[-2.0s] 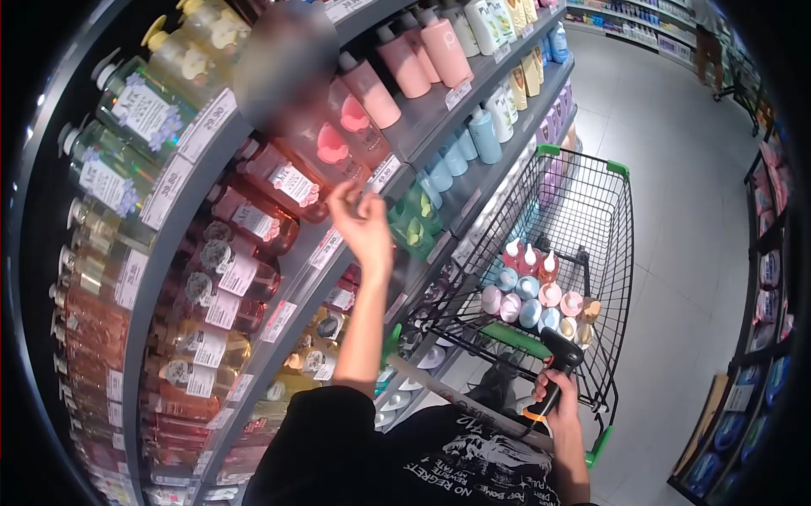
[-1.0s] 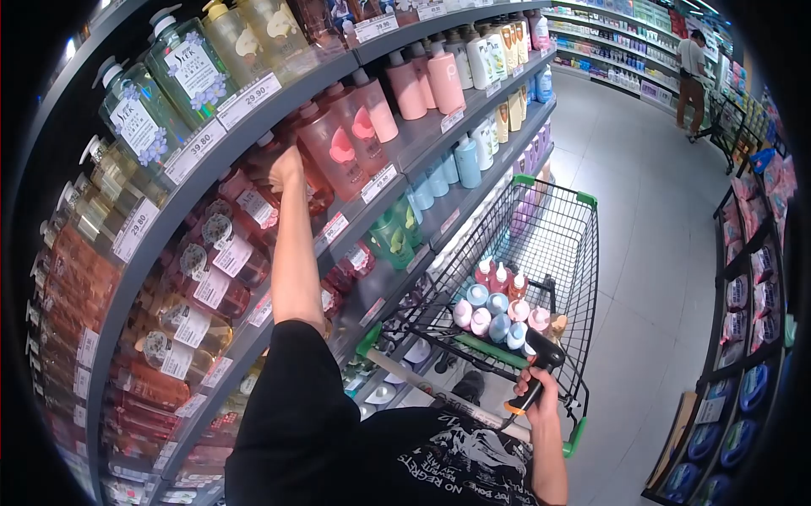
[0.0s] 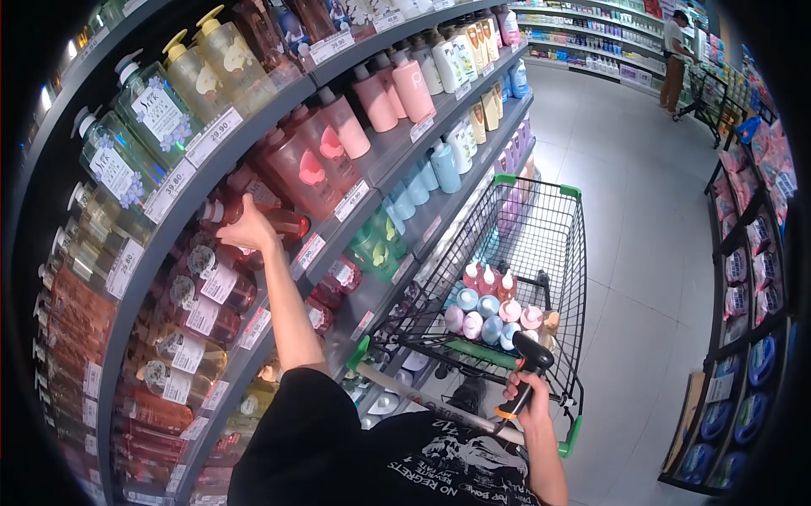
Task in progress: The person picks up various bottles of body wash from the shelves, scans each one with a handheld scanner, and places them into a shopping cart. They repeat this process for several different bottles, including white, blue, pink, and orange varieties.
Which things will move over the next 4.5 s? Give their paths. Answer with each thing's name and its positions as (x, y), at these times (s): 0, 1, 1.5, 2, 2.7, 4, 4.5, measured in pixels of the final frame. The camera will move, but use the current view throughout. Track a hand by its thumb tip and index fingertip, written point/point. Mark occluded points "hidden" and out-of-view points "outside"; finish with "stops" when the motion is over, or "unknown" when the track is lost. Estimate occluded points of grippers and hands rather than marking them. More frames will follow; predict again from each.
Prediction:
black handheld barcode scanner: (528, 363) (524, 369) (518, 371) (545, 386) (552, 380) (543, 376) (527, 378)
orange-red bottle with white pump: (270, 220) (353, 270) (452, 299) (494, 268) (523, 287) (521, 299) (524, 315)
left hand: (247, 195)/(228, 221) (315, 277)/(300, 231) (455, 305)/(453, 258) (504, 274)/(506, 233) (540, 291)/(536, 268) (528, 299)/(520, 286) (408, 331)/(408, 322)
right hand: (522, 375)/(520, 363) (514, 378)/(514, 365) (512, 379)/(503, 364) (533, 391)/(534, 377) (540, 380)/(542, 372) (532, 382)/(534, 374) (516, 383)/(519, 374)

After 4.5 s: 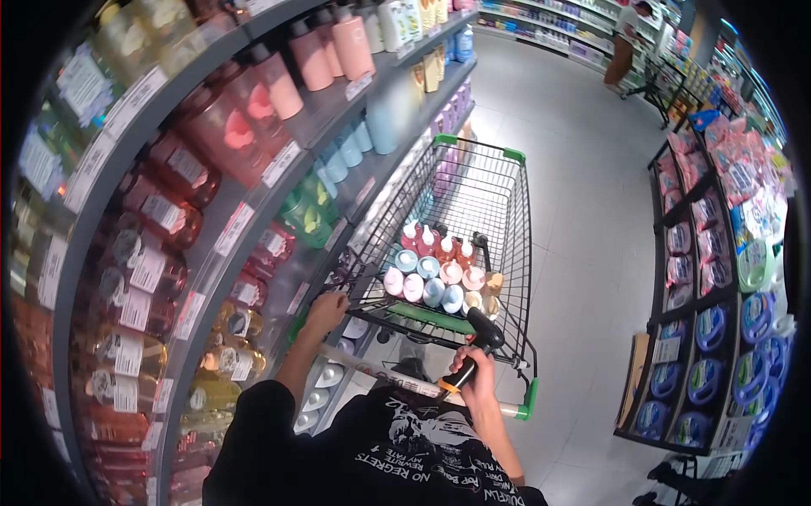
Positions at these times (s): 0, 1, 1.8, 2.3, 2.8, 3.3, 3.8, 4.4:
black handheld barcode scanner: (478, 344) (420, 370) (398, 405) (398, 404) (405, 403) (402, 403) (404, 400) (392, 411)
rounded pink bottle with pink pump: (134, 307) (134, 307) (134, 307) (134, 307) (131, 304) (126, 317) (128, 343) (273, 362)
wire shopping cart with green corners: (450, 253) (431, 280) (435, 296) stops
left hand: (348, 300)/(346, 290) (326, 329)/(330, 324) (313, 353)/(315, 342) (183, 340)/(169, 327) (94, 273)/(90, 287) (99, 304)/(93, 314) (101, 359)/(94, 369) (237, 369)/(217, 354)
right hand: (468, 350)/(469, 340) (411, 372)/(415, 364) (387, 405)/(391, 399) (387, 406)/(392, 400) (393, 408)/(398, 396) (391, 408)/(396, 399) (390, 408)/(397, 395) (381, 430)/(376, 411)

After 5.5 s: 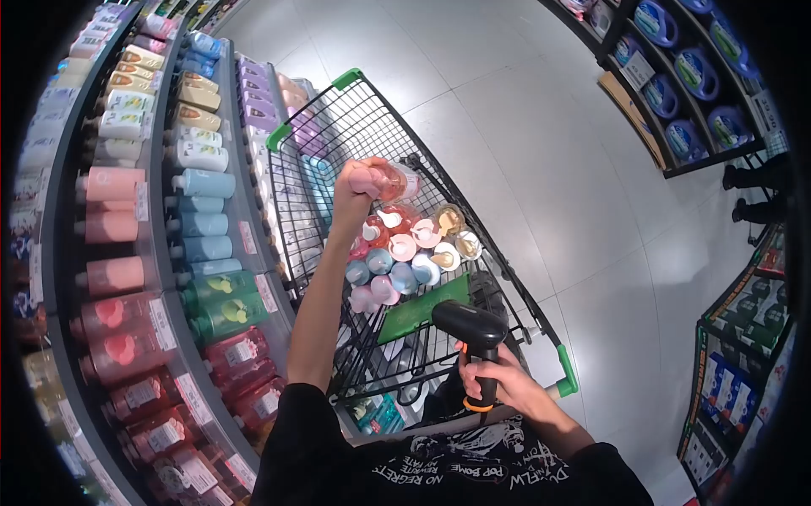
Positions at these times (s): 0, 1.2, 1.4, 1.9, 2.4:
black handheld barcode scanner: (476, 342) (468, 326) (464, 330) (385, 385) (368, 376)
rounded pink bottle with pink pump: (387, 182) (416, 201) stops
left hand: (383, 180)/(375, 178) (408, 210)/(418, 193) (386, 233)/(385, 209) (291, 442)/(282, 438) (183, 502)/outside
right hand: (469, 370)/(457, 348) (461, 352)/(449, 333) (457, 357)/(448, 337) (398, 404)/(384, 386) (376, 392)/(366, 374)

